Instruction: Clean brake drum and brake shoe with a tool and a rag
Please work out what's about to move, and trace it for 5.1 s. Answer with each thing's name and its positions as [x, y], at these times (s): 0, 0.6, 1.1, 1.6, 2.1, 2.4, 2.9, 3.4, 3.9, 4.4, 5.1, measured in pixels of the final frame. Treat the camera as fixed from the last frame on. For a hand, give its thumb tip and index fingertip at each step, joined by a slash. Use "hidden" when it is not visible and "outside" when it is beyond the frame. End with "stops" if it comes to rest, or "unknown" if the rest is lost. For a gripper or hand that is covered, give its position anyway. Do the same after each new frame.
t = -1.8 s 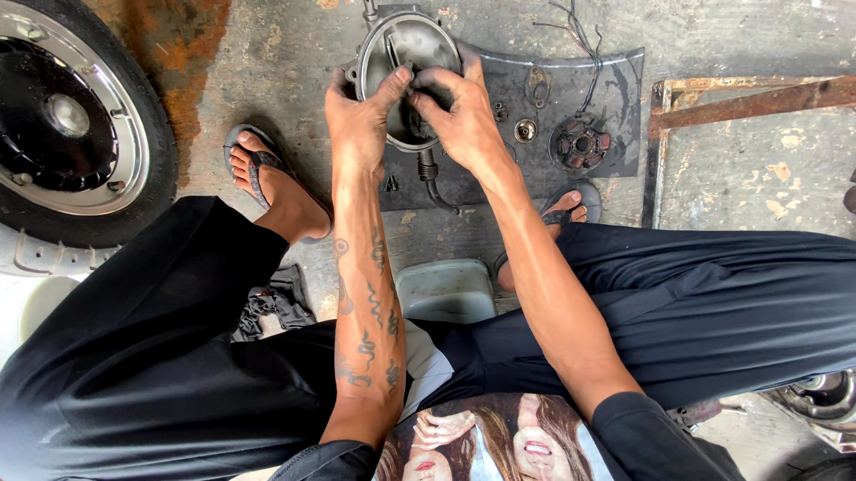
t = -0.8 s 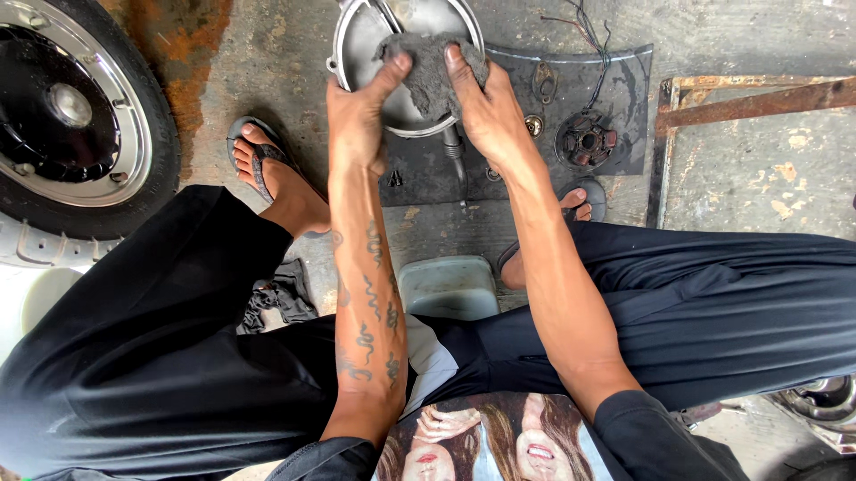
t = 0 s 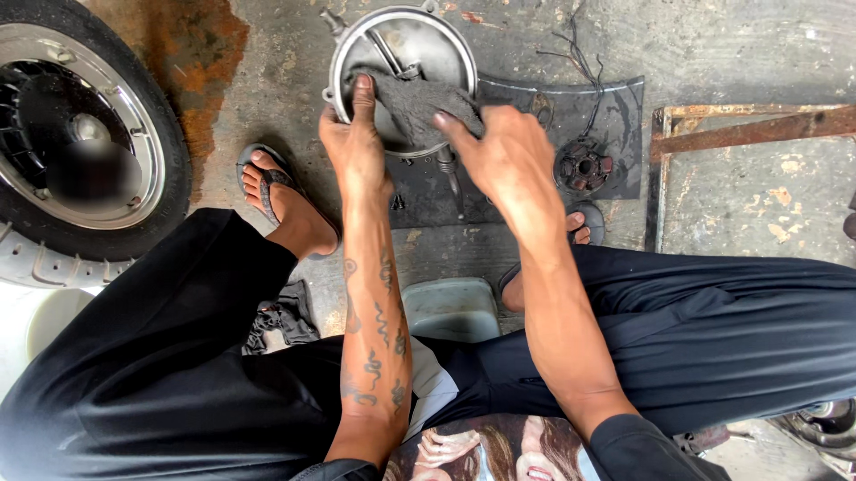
round metal cover with lever arm: [403, 81] [404, 82] [386, 72] [391, 66] [353, 61] [341, 57] [319, 56] [326, 55] [308, 58] [342, 52] [320, 47]
gray rag: [421, 106] [327, 103] [327, 110] [327, 117] [327, 123] [291, 130] [264, 128] [266, 139] [254, 130] [273, 125] [261, 128]
left hand: [364, 79]/[367, 85] [381, 104]/[382, 89] [403, 92]/[423, 75] [419, 91]/[433, 78] [361, 109]/[365, 96] [346, 112]/[333, 85] [318, 118]/[315, 110] [296, 136]/[309, 139] [308, 127]/[332, 159] [316, 123]/[343, 140] [329, 120]/[331, 110]
right hand: [437, 116]/[480, 152] [508, 59]/[491, 47] [454, 181]/[447, 188] [455, 155]/[446, 167] [492, 105]/[475, 83] [473, 156]/[467, 73] [487, 108]/[455, 91] [476, 107]/[448, 125] [469, 109]/[449, 133] [451, 112]/[452, 149] [459, 98]/[434, 118]

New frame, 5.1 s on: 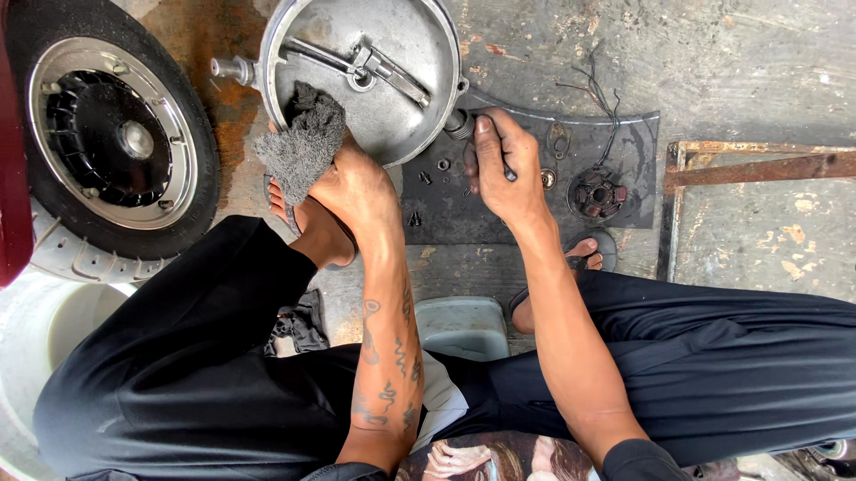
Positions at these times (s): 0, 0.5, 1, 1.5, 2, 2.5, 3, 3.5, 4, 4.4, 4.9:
round metal cover with lever arm: [361, 72] [350, 80] [484, 112] [460, 119] [468, 118] [456, 121] [466, 112] [462, 104] [444, 122] [447, 126] [444, 118]
gray rag: [301, 142] [280, 135] [436, 113] [549, 94] [484, 94] [471, 125] [462, 94] [476, 157] [498, 91] [508, 89] [523, 100]
left hand: [363, 137]/[366, 129] [343, 135]/[338, 104] [436, 136]/[436, 142] [413, 107]/[416, 109] [424, 113]/[420, 113] [406, 104]/[407, 107] [426, 103]/[427, 106] [413, 106]/[419, 86] [402, 108]/[422, 89] [402, 103]/[423, 91] [411, 106]/[426, 94]
right hand: [485, 123]/[461, 140] [473, 182]/[479, 150] [467, 126]/[475, 121] [539, 101]/[554, 79] [464, 134]/[465, 98] [466, 127]/[459, 108] [456, 119]/[451, 89] [469, 161]/[461, 156] [496, 100]/[494, 69] [506, 100]/[506, 80] [543, 110]/[527, 101]

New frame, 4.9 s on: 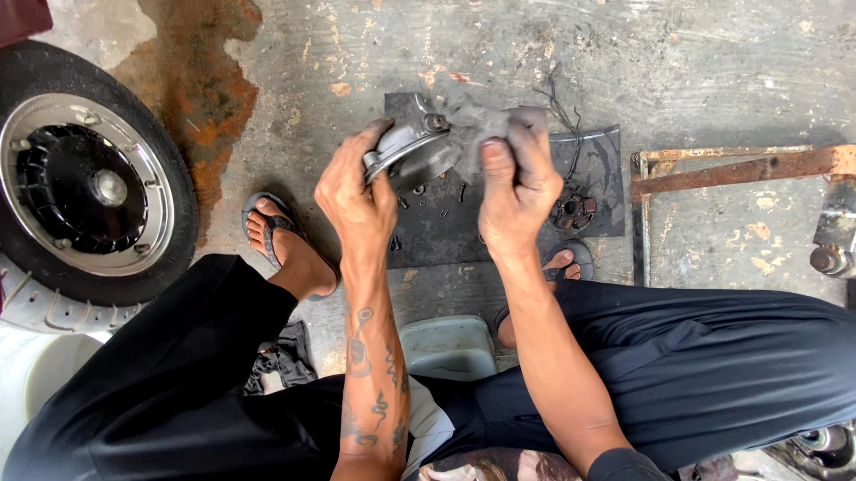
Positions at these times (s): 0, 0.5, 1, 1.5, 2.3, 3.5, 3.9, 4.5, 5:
round metal cover with lever arm: [409, 150] [440, 154] [449, 167] [438, 152] [441, 134] [467, 157] [467, 169] stops
gray rag: [479, 131] [512, 135] [552, 143] [509, 150] [501, 140] [538, 178] [508, 208] [487, 208] [484, 207]
left hand: [376, 141]/[390, 129] [416, 150]/[425, 128] [401, 159]/[409, 125] [401, 156]/[382, 114] [431, 165]/[431, 157] [421, 177]/[449, 134] [417, 183]/[428, 159] [412, 183]/[418, 161] [413, 183]/[414, 159]
right hand: [498, 139]/[483, 131] [546, 106]/[520, 127] [594, 97]/[574, 98] [511, 121]/[490, 102] [494, 130]/[489, 89] [493, 175]/[507, 136] [466, 218]/[473, 182] [448, 212]/[461, 176] [452, 212]/[460, 175]

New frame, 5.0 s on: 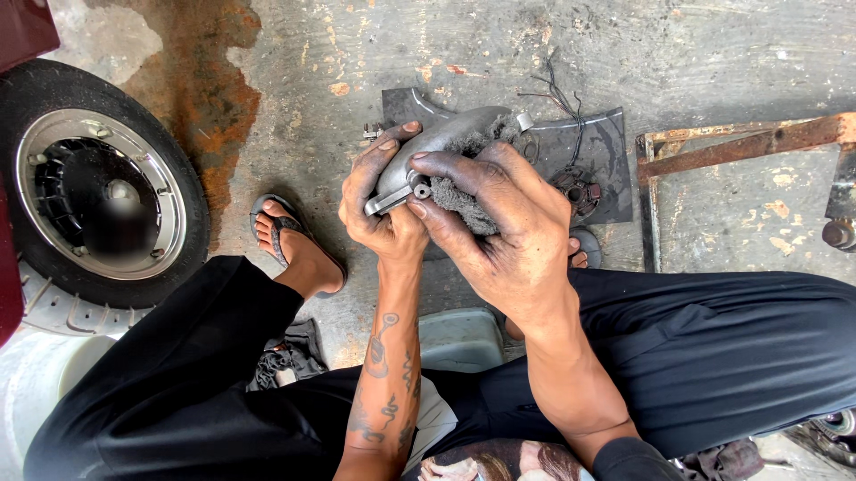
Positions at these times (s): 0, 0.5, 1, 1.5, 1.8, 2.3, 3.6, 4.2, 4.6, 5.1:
round metal cover with lever arm: [439, 158] [436, 158] [427, 137] [440, 140] [420, 136] [339, 153] [359, 162] [406, 145] [416, 129] [401, 134]
gray rag: [463, 195] [460, 194] [457, 121] [430, 133] [430, 134] [481, 127] [458, 248] stops
small brass plunger: hidden hidden hidden hidden hidden [434, 164] [446, 176] [491, 120] [450, 124] [433, 145]
left hand: [392, 175]/[391, 151] [385, 175]/[389, 152] [391, 146]/[373, 130] [404, 159]/[397, 124] [392, 156]/[388, 133] [307, 145]/[308, 153] [321, 155]/[330, 155] [368, 138]/[361, 136] [379, 130]/[376, 127] [368, 139]/[372, 137]
right hand: [422, 200]/[426, 162] [418, 196]/[422, 158] [441, 130]/[440, 107] [426, 137]/[417, 119] [424, 152]/[422, 128] [471, 147]/[465, 152] [449, 176]/[448, 167] [495, 122]/[486, 113] [452, 131]/[448, 119] [437, 147]/[423, 115]

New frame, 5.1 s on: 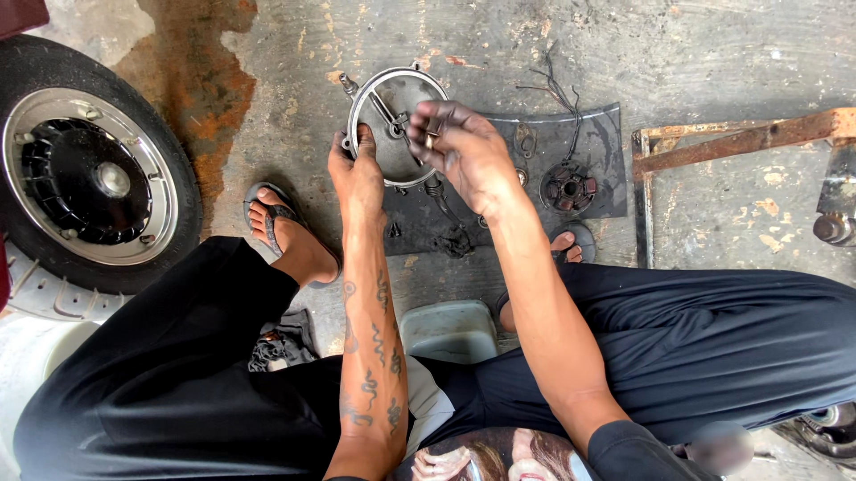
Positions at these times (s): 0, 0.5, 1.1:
small brass plunger: [431, 139] [416, 136] [405, 126]
right hand: [435, 140]/[422, 109] [418, 142]/[400, 110] [413, 121]/[407, 117]

